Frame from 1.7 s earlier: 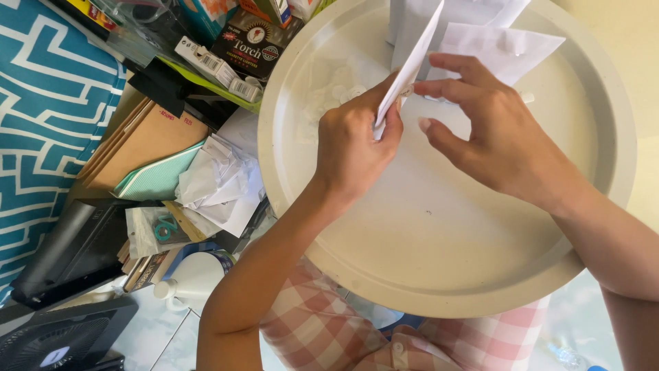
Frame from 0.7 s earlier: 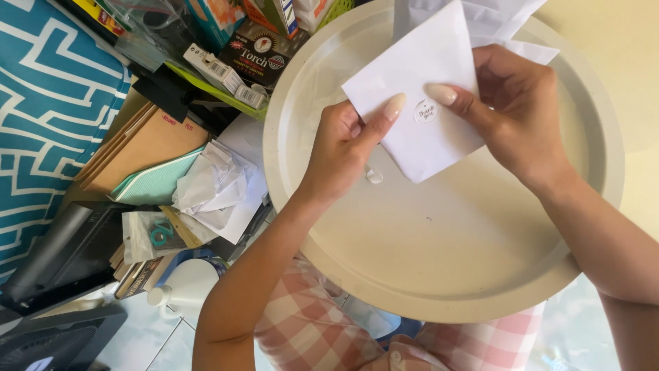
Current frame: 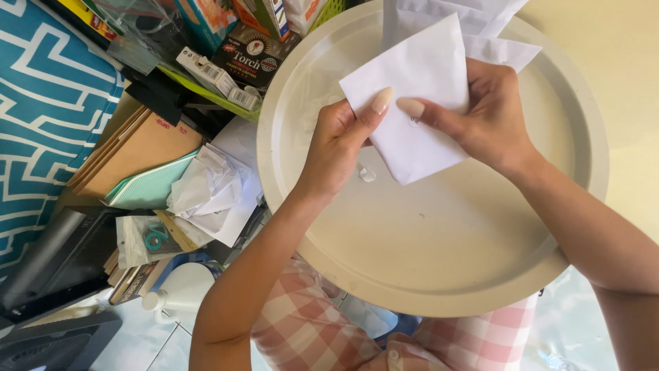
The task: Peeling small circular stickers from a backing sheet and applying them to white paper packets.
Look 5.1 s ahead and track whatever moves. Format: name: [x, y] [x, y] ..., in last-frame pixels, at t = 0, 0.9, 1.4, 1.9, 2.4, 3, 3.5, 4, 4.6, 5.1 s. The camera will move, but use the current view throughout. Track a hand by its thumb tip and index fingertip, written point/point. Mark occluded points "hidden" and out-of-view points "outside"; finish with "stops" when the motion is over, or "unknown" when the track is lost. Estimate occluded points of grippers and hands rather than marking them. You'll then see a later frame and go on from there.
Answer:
large white paper packet: [412, 98] [519, 34] [555, 11] [577, 16] [553, 42] stops
small white paper packet: [499, 54] [499, 54] [499, 54] [499, 54] [461, 125] [428, 135] [436, 114] [443, 120] stops
clear plastic bag of round stickers: [360, 128] [360, 128] [360, 128] [360, 128] [360, 128] [360, 128] [346, 122] [345, 123] [342, 131] [393, 206]
left hand: [386, 101]/[404, 114] [384, 94]/[406, 95] [386, 88]/[403, 97] [366, 89]/[385, 90] [384, 119]/[399, 108] [399, 143]/[415, 103] [344, 122]/[317, 91] [346, 98]/[345, 57] [319, 84]/[336, 95] [354, 168]/[387, 189]

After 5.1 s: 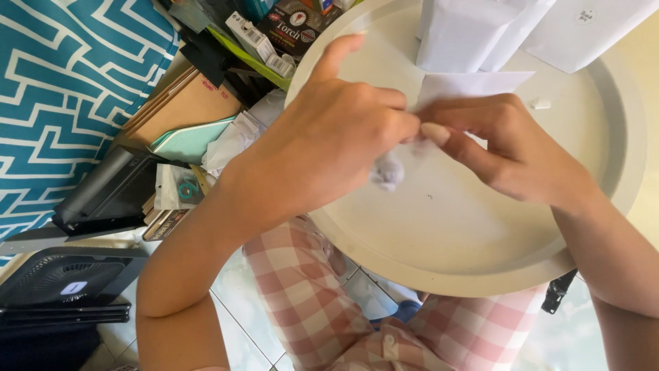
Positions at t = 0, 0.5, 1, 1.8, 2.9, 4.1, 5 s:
clear plastic bag of round stickers: [389, 167] [406, 118] [413, 149] [431, 142] [417, 148] [366, 98] [356, 84]
small round white sticker: hidden hidden hidden hidden [434, 128] [486, 83] [428, 118]
left hand: [358, 126]/[386, 149] [395, 108]/[395, 90] [407, 145]/[414, 126] [411, 139]/[411, 125] [406, 142]/[409, 127] [348, 52]/[347, 38] [417, 120]/[426, 137]
right hand: [433, 131]/[420, 154] [514, 76]/[480, 68] [460, 150]/[449, 127] [445, 130]/[445, 125] [443, 123]/[444, 121] [505, 73]/[501, 88] [440, 128]/[441, 131]

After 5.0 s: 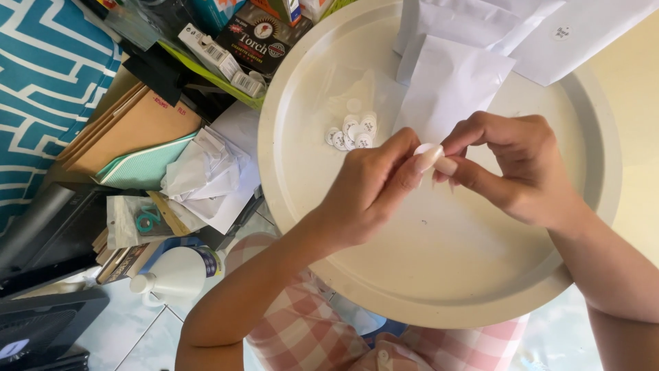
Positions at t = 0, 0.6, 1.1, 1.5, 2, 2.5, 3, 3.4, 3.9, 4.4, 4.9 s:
small round white sticker: [428, 154] [425, 191] [423, 195] [423, 194] [424, 198] [419, 191] [443, 154] [435, 171] [422, 159] [429, 151] [432, 155]
left hand: [424, 162]/[427, 174] [416, 182]/[409, 197] [414, 183]/[413, 204] [418, 184]/[405, 205] [420, 185]/[404, 203] [409, 179]/[394, 200] [410, 177]/[408, 174] [420, 169]/[440, 152] [416, 162]/[415, 148] [415, 156]/[406, 150] [422, 163]/[421, 154]
right hand: [440, 162]/[441, 163] [431, 198]/[427, 203] [440, 197]/[424, 209] [460, 195]/[425, 218] [456, 201]/[430, 227] [434, 205]/[424, 213] [444, 159]/[443, 168] [439, 180]/[427, 191] [453, 156]/[449, 148] [426, 162]/[439, 140] [447, 147]/[448, 152]

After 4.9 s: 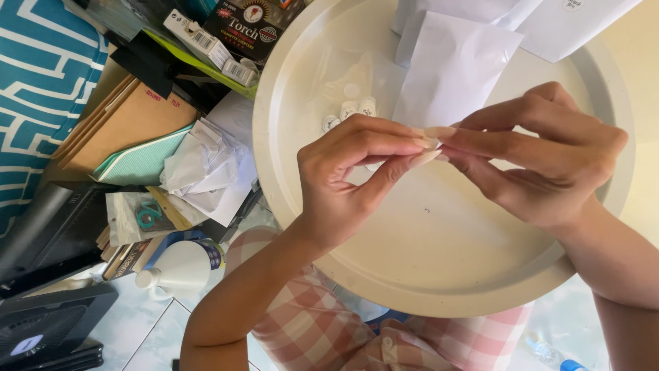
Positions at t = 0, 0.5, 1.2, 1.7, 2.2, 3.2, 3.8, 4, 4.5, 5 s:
small round white sticker: [433, 145] [436, 162] [418, 159] [422, 173] [421, 168] [426, 164] [423, 174] [428, 181] [426, 174] [430, 174]
left hand: [423, 155]/[422, 145] [432, 172]/[423, 160] [411, 155]/[399, 173] [416, 161]/[409, 178] [415, 156]/[405, 175] [409, 158]/[400, 174] [423, 159]/[404, 188] [425, 163]/[410, 187] [413, 163]/[407, 183] [419, 163]/[409, 181]
right hand: [450, 135]/[451, 141] [482, 144]/[448, 152] [451, 146]/[452, 137] [437, 167]/[427, 193] [431, 166]/[425, 196] [450, 172]/[434, 198] [440, 176]/[428, 199] [445, 171]/[442, 202] [435, 170]/[429, 192] [442, 171]/[444, 193]

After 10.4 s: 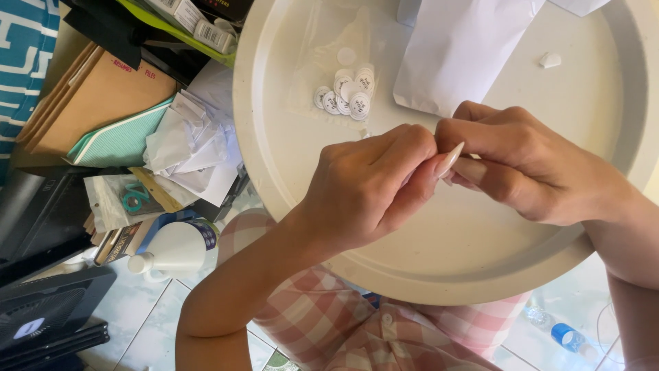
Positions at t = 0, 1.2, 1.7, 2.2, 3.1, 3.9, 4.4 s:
small round white sticker: [446, 171] [447, 175] [445, 165] [435, 151] [424, 136] [417, 101] [416, 90]
left hand: [434, 155]/[417, 171] [442, 158]/[414, 177] [432, 153]/[410, 172] [419, 143]/[409, 162] [413, 133]/[393, 151] [409, 120]/[384, 147] [385, 103]/[386, 54]
right hand: [456, 159]/[464, 183] [455, 162]/[463, 184] [458, 165]/[456, 181] [454, 142]/[450, 162] [445, 136]/[435, 148] [450, 116]/[432, 116] [446, 100]/[429, 107]

